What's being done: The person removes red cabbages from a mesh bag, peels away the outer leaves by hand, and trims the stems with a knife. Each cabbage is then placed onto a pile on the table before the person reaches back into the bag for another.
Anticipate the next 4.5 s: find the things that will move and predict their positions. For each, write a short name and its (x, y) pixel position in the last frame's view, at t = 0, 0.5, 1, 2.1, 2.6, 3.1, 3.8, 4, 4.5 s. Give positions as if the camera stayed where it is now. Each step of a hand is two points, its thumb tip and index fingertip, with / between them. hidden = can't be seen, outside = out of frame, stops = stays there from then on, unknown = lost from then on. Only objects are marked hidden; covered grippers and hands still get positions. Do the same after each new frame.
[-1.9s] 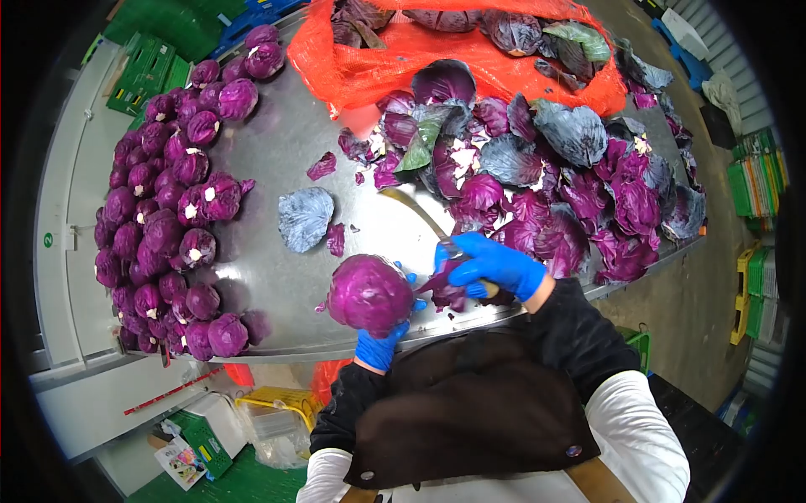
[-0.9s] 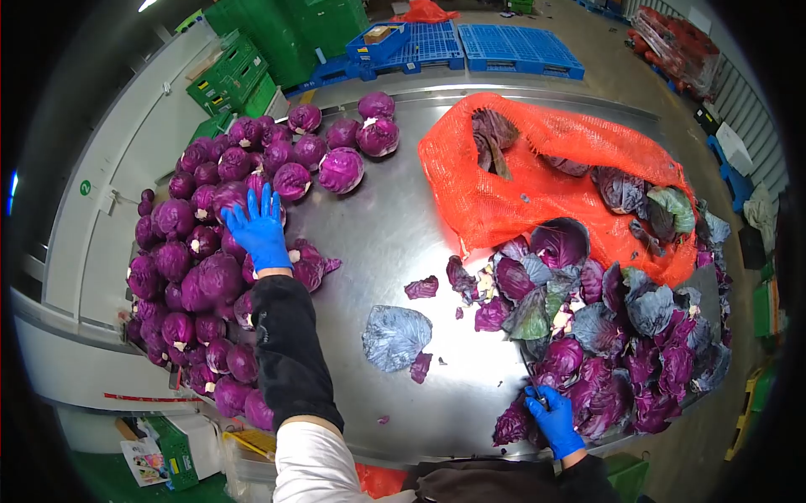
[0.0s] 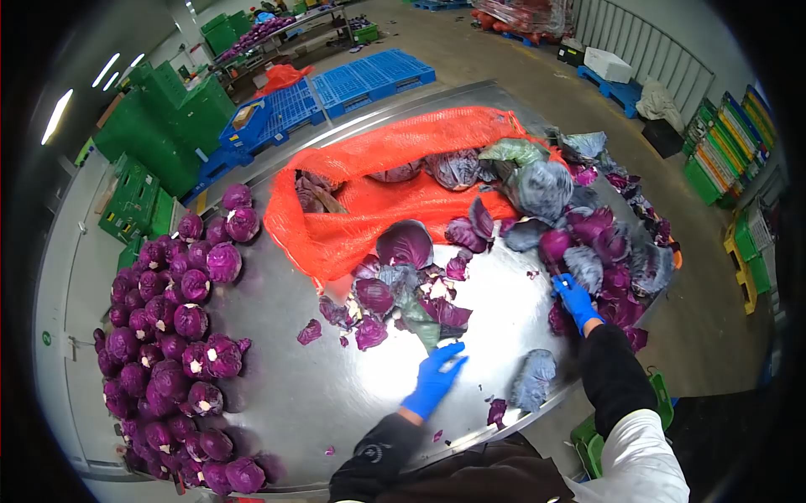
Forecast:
red cabbage with pale stem: (315, 194) (315, 194) (307, 210) (331, 228) (375, 241) (383, 333) (357, 408) (357, 409) (352, 402)
curved knife: (554, 273) (424, 235) (323, 194) (355, 202) (394, 230) (437, 356) (422, 401) (396, 394) (401, 405)
orange mesh bag: (403, 195) (403, 195) (386, 205) (392, 197) (387, 189) (397, 226) stops
left hand: (461, 360)/(458, 346) (344, 205)/(345, 199) (277, 223)/(278, 227) (305, 257)/(309, 250) (357, 255)/(353, 248) (329, 344)/(350, 322) (376, 415)/(324, 393) (376, 419)/(325, 395) (381, 423)/(328, 398)
right hand: (551, 282)/(550, 287) (414, 241)/(411, 232) (319, 200)/(322, 187) (340, 218)/(343, 209) (377, 252)/(388, 233) (416, 384)/(424, 349) (417, 411)/(415, 398) (402, 412)/(405, 405) (400, 409)/(407, 402)

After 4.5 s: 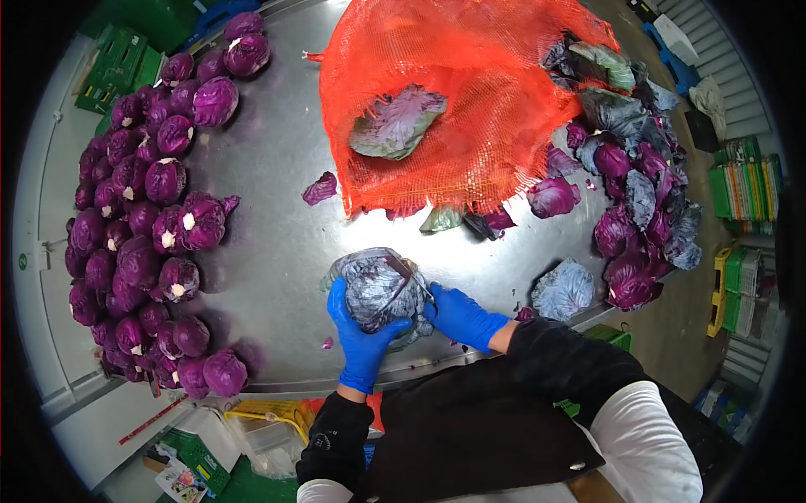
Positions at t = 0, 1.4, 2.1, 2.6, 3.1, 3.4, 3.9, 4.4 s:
red cabbage with pale stem: (380, 294) (421, 315) (418, 319) (415, 332) (423, 322) (417, 326) (435, 340) (417, 317)
curved knife: (428, 299) (491, 272) (460, 282) (491, 257) (454, 301) (441, 294) (462, 287) (447, 303)
left hand: (407, 323)/(342, 284) (428, 314)/(375, 281) (432, 344)/(384, 297) (426, 360)/(386, 305) (435, 344)/(386, 296) (441, 348)/(368, 302) (450, 375)/(394, 321) (434, 335)/(375, 296)
right hand: (427, 306)/(434, 296) (486, 298)/(490, 271) (446, 306)/(446, 289) (473, 275)/(478, 255) (445, 324)/(443, 286) (430, 313)/(431, 283) (449, 321)/(433, 294) (433, 321)/(438, 273)

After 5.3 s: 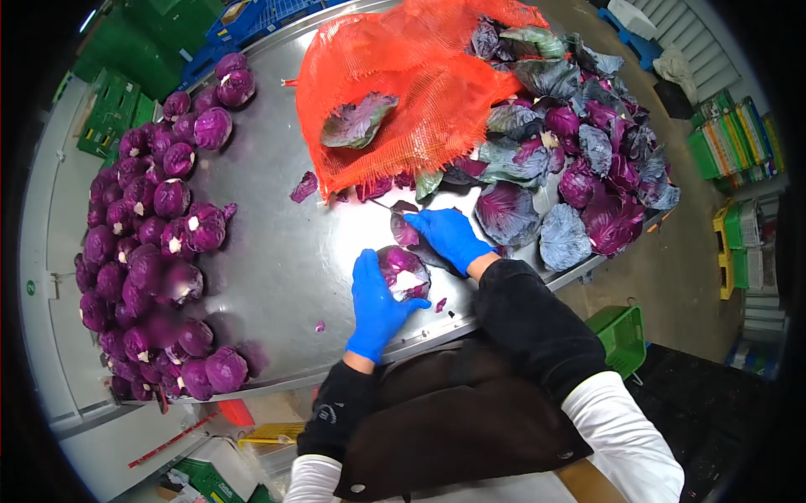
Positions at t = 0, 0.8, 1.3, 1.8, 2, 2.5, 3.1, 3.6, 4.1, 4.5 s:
red cabbage with pale stem: (401, 275) (390, 289) (366, 293) (360, 295) (359, 300) (389, 305) (381, 292) (385, 290) (372, 297) (362, 288)
curved knife: (403, 214) (393, 264) (404, 268) (408, 259) (408, 262) (408, 267) (390, 285) (383, 278) (451, 208) (380, 268)
left hand: (424, 303)/(371, 252) (415, 316)/(356, 272) (375, 310)/(332, 275) (370, 306)/(327, 278) (369, 313)/(328, 280) (410, 330)/(356, 283) (406, 315)/(355, 275) (410, 310)/(360, 276) (396, 328)/(339, 288) (386, 315)/(334, 277)
right hand: (411, 229)/(416, 222) (398, 273)/(400, 262) (402, 282)/(398, 265) (408, 263)/(408, 250) (397, 263)/(399, 225) (393, 284)/(392, 266) (400, 299)/(402, 259) (404, 286)/(396, 261) (430, 224)/(445, 208) (378, 288)/(382, 251)

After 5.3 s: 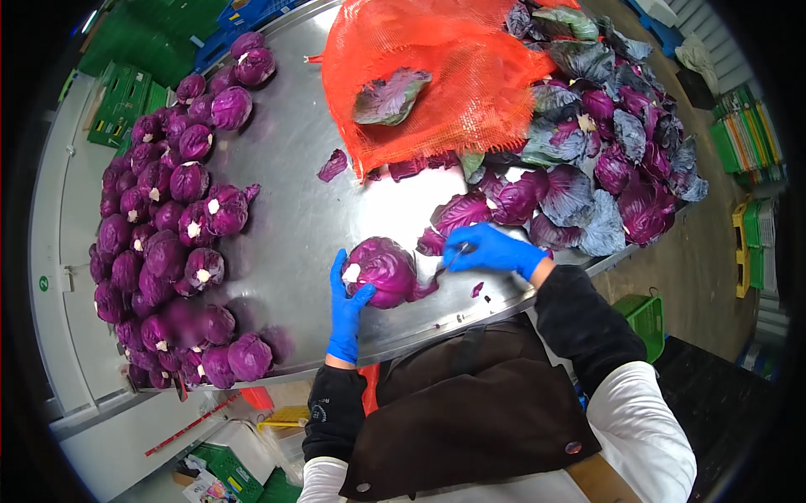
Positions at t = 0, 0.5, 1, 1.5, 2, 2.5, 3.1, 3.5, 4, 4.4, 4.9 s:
red cabbage with pale stem: (379, 272) (379, 283) (368, 291) (375, 285) (386, 265) (400, 272) (388, 281) (382, 290) (373, 295) (362, 294) (376, 294)
curved knife: (461, 249) (429, 245) (410, 256) (444, 210) (390, 260) (390, 210) (397, 258) (453, 230) (416, 252) (389, 275) (398, 264)
left hand: (374, 287)/(343, 254) (393, 296)/(348, 261) (375, 303)/(328, 285) (364, 300)/(345, 273) (413, 286)/(362, 247) (424, 298)/(369, 256) (412, 306)/(358, 265) (400, 320)/(352, 269) (391, 312)/(341, 277) (367, 305)/(326, 277) (342, 305)/(351, 271)
right hand: (455, 261)/(447, 248) (408, 266)/(409, 249) (392, 266)/(400, 266) (425, 233)/(428, 214) (401, 273)/(395, 231) (394, 226)/(408, 223) (393, 286)/(406, 248) (446, 251)/(451, 236) (407, 261)/(409, 256) (379, 297)/(372, 281) (390, 286)/(389, 256)

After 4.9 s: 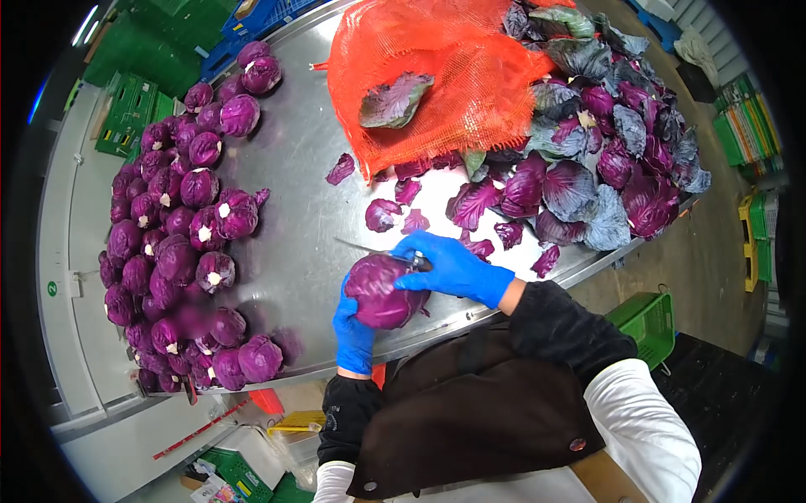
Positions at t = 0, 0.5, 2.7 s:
red cabbage with pale stem: (384, 290) (374, 300) (167, 253)
curved knife: (405, 260) (436, 236) (433, 256)
left hand: (351, 302)/(360, 270) (371, 298)/(359, 277) (176, 231)/(186, 211)
right hand: (398, 281)/(397, 252) (410, 260)/(394, 217) (419, 264)/(415, 253)

